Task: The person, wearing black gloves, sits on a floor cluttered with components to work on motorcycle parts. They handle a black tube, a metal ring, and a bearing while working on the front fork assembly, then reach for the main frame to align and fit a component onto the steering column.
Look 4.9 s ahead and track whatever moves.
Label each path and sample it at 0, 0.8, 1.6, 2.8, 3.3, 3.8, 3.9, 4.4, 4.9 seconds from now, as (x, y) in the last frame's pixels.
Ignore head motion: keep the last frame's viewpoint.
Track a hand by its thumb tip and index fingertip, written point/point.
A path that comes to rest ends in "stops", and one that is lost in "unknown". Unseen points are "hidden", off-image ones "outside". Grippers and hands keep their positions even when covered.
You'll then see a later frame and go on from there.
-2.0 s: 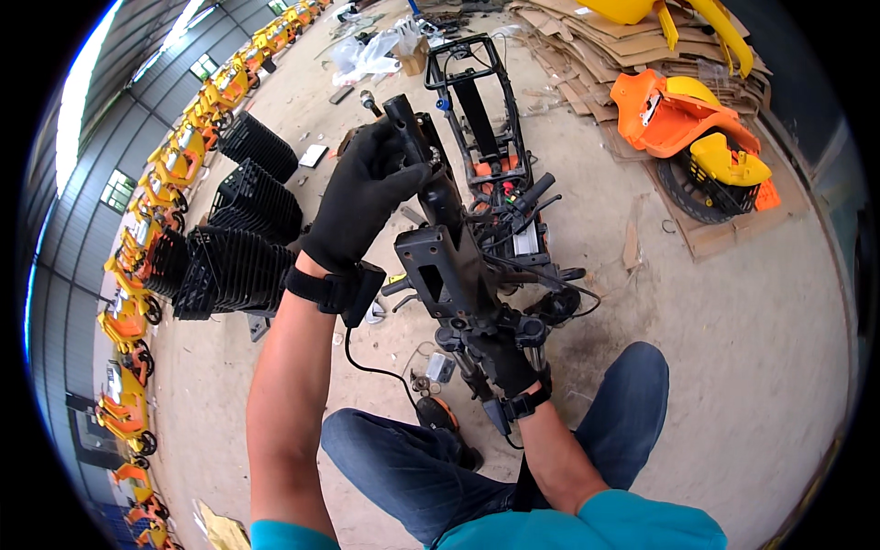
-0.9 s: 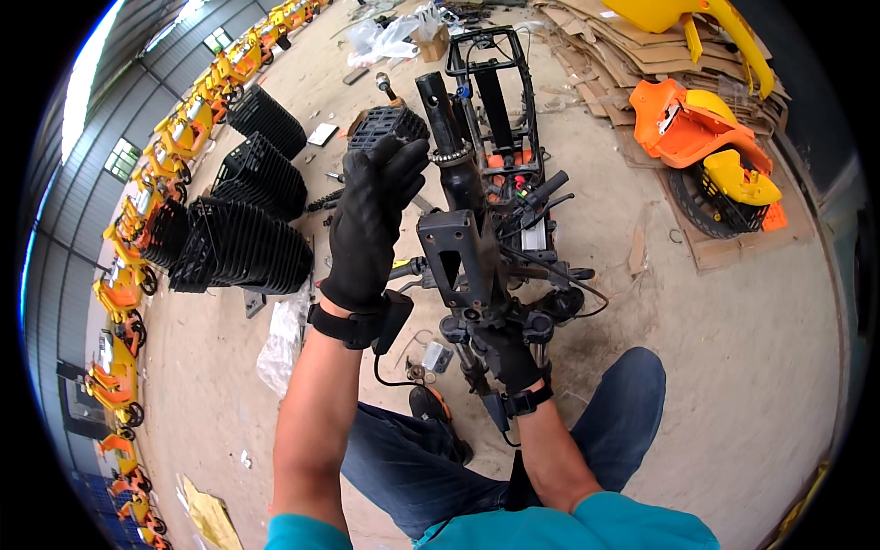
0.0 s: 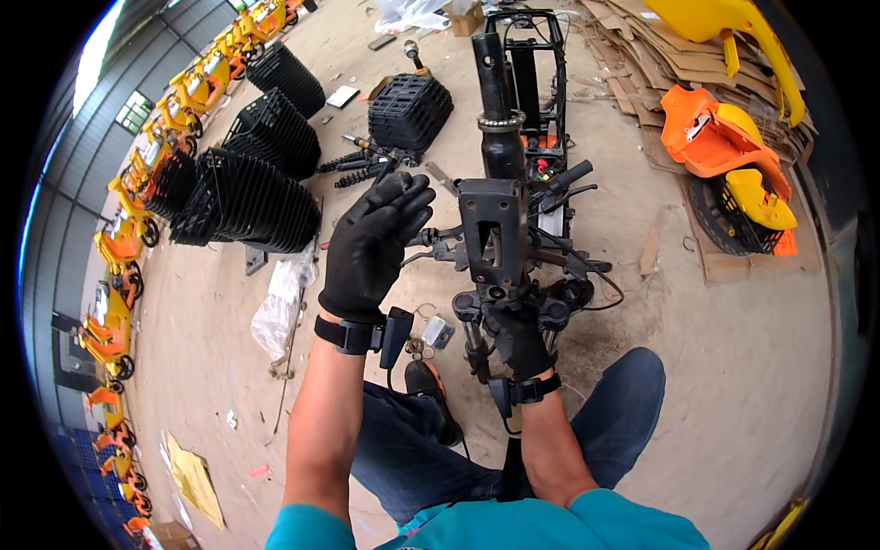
brass-colored metal ring nut: (414, 346) (414, 346) hidden (405, 197) (406, 203) (407, 191) (400, 188) stops
left hand: (383, 204)/(408, 178) (355, 296)/(348, 301) (417, 342)/(412, 337) (381, 222)/(388, 194) (400, 219)/(394, 185) (391, 211)/(407, 183) (385, 209)/(407, 184) (379, 200)/(404, 177) (374, 195)/(406, 175)
right hand: (490, 311)/(493, 293) (513, 307)/(512, 290) (534, 307)/(520, 298) (488, 309)/(483, 286) stops

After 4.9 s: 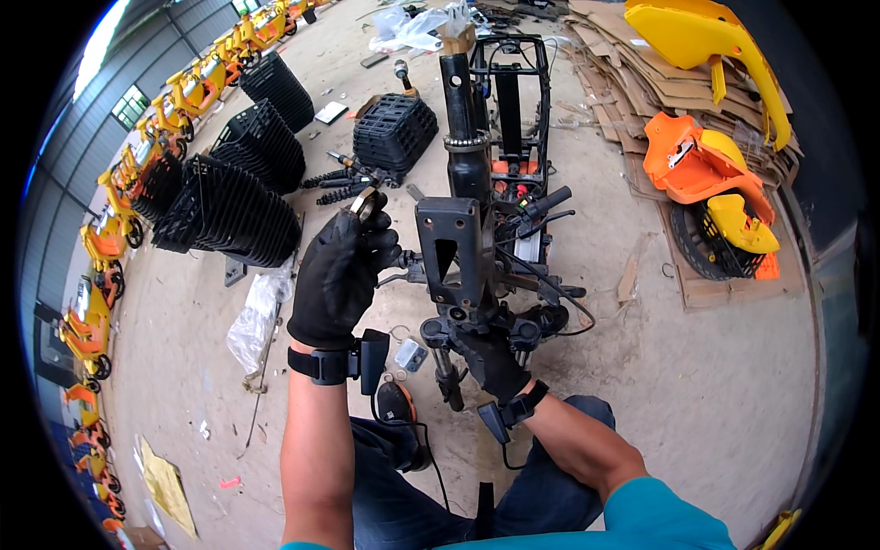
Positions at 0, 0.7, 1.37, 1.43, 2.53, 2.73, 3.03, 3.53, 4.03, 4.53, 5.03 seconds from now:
brass-colored metal ring nut: (364, 203) (358, 194) (396, 64) (404, 53) (457, 56) (462, 74) (461, 91) (459, 104) (460, 105) (460, 104) (463, 95)
left hand: (343, 216)/(376, 197) (323, 199)/(374, 190) (368, 86)/(392, 86) (384, 79)/(405, 62) (440, 58)/(447, 63) (443, 65)/(450, 70) (445, 90)/(453, 86) (442, 92)/(446, 90) (445, 89)/(452, 80) (451, 96)/(453, 86) (455, 101)/(457, 88)

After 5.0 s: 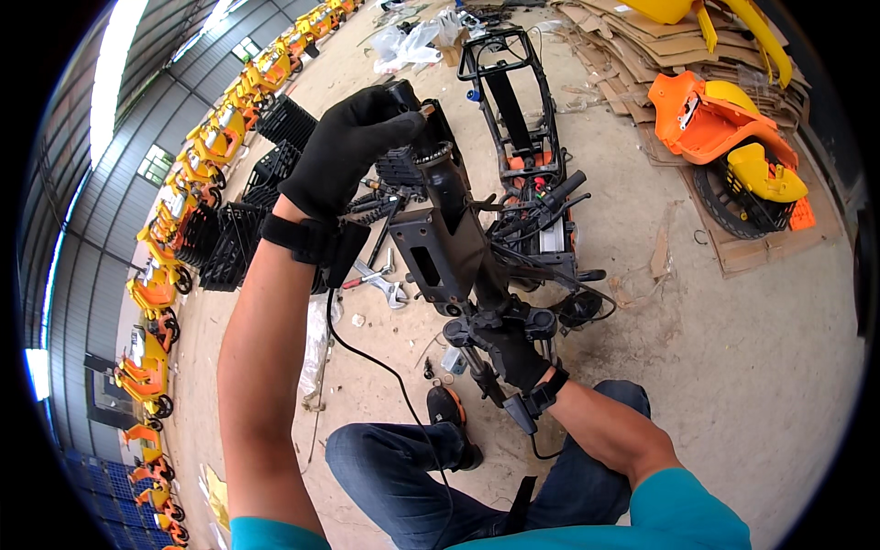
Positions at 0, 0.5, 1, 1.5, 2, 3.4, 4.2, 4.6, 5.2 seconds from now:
caged ball bearing ring: (435, 154) (435, 154) (435, 154) (435, 154) (435, 154) (435, 154) (434, 157) (434, 159) (414, 101)
brass-colored metal ring nut: (422, 114) (423, 122) (421, 121) (419, 119) (414, 116) (408, 89) hidden hidden hidden
left hand: (413, 122)/(418, 108) (408, 119)/(415, 109) (408, 124)/(416, 111) (418, 123)/(415, 110) (401, 122)/(410, 111) (398, 85)/(405, 58) (413, 167)/(415, 152) (432, 171)/(430, 163) (408, 100)/(409, 105)

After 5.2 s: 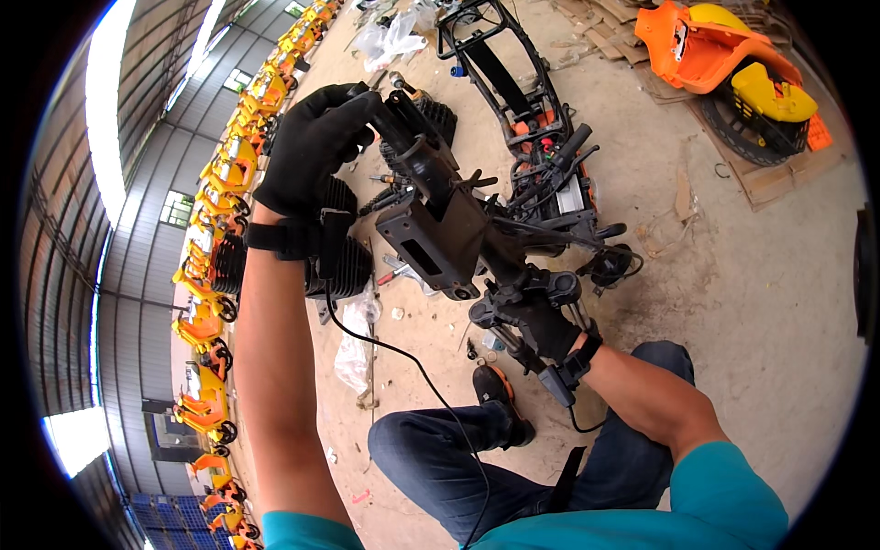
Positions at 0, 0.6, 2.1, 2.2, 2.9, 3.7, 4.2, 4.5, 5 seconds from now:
black front fork with steering tube: (518, 290) (516, 294) (531, 308) (532, 308) (538, 308) (553, 321) (572, 344) (594, 342) (629, 339)
black scooter main frame: (500, 197) (500, 197) (500, 197) (500, 197) (468, 169) (446, 148) (461, 138) (462, 132) (459, 150)
caged ball bearing ring: (369, 99) (368, 293) (439, 316) (439, 313) (426, 268) (410, 208) (391, 160) (375, 147) (380, 197)
brass-colored metal ring nut: hidden (362, 299) (439, 323) (439, 321) (429, 277) (417, 217) (396, 170) (379, 158) hidden
left hand: (365, 100)/(371, 104) (374, 274)/(373, 257) (434, 284)/(446, 273) (431, 283)/(447, 273) (439, 263)/(478, 273) (401, 172)/(416, 166) (387, 128)/(387, 124) (375, 117)/(383, 111) (362, 137)/(384, 138)
right hand: (494, 308)/(488, 294) (491, 310)/(490, 300) (508, 318)/(511, 305) (509, 318)/(511, 305) (514, 302)/(515, 293) (529, 330)/(531, 324) (548, 354)/(552, 348) (568, 356)/(571, 350) (605, 360)/(607, 342)

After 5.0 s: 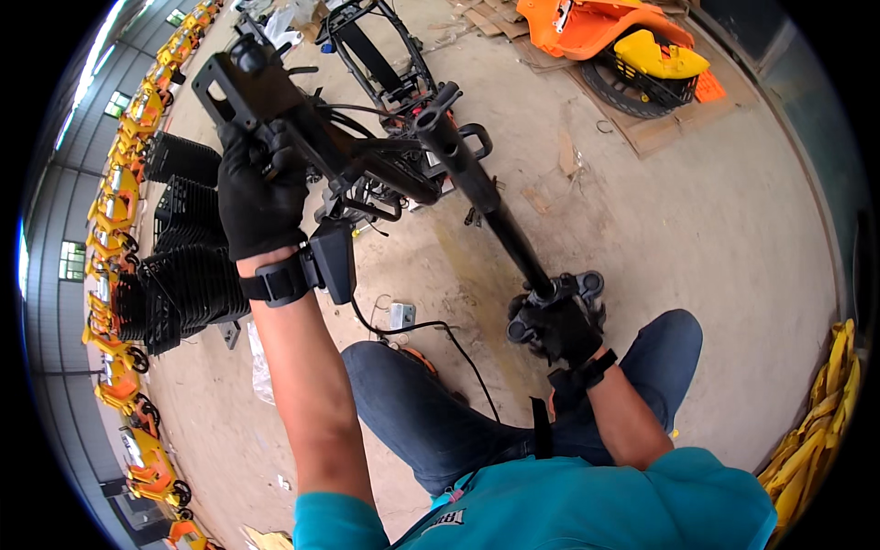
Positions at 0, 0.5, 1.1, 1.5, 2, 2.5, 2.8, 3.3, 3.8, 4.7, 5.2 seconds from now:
black front fork with steering tube: (545, 289) (542, 263) (543, 257) (528, 254) (529, 253) (528, 253) (528, 253) (526, 254) (527, 254) (528, 249) (537, 253)
black scooter main frame: (352, 126) (351, 169) (391, 181) (401, 190) stops
caged ball bearing ring: (275, 186) (287, 235) (357, 275) (430, 326) (485, 291) (445, 274) (287, 89) (377, 56) (434, 73) (529, 251) (538, 256)
brass-colored metal ring nut: hidden hidden (362, 284) (405, 293) (463, 304) (439, 304) (413, 257) (338, 116) (383, 122) (417, 294) (332, 290)
left hand: (254, 122)/(276, 122) (288, 210)/(291, 200) (367, 264)/(354, 240) (425, 316)/(435, 294) (488, 297)/(481, 267) (435, 267)/(442, 243) (313, 168)/(300, 74) (369, 85)/(383, 38) (432, 86)/(431, 34) (415, 254)/(434, 248) (332, 281)/(325, 253)
right hand: (525, 313)/(523, 296) (528, 290)/(516, 255) (529, 284)/(515, 254) (519, 282)/(503, 252) (516, 283)/(502, 254) (516, 281)/(502, 255) (517, 280)/(502, 257) (516, 285)/(502, 255) (518, 284)/(504, 256) (518, 279)/(505, 258) (523, 282)/(511, 255)

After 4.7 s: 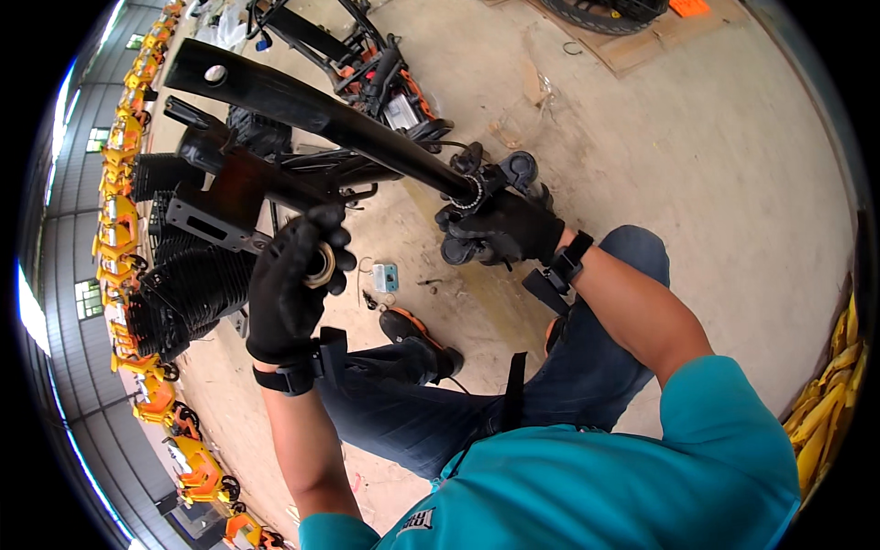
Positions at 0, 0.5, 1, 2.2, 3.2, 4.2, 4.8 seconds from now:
black front fork with steering tube: (466, 191) (479, 194) (516, 191) (483, 211) (459, 208) (388, 206) (376, 221)
black scooter main frame: (323, 158) (323, 158) (305, 167) (270, 133) (292, 97) (290, 100) (284, 100)
caged ball bearing ring: (467, 192) (480, 196) (518, 193) (488, 213) (462, 209) (389, 207) (377, 223)
brass-colored metal ring nut: (318, 264) (266, 271) (266, 271) (226, 218) hidden hidden hidden
left hand: (303, 226)/(333, 213) (263, 263)/(255, 238) (238, 246)/(265, 239) (224, 196)/(211, 182) (163, 102)/(159, 86) (157, 99)/(158, 93) (164, 102)/(169, 96)
right hand: (456, 226)/(444, 204) (465, 228)/(453, 200) (500, 224)/(493, 204) (480, 245)/(479, 226) (450, 236)/(457, 234) (371, 235)/(382, 225) (357, 237)/(361, 231)

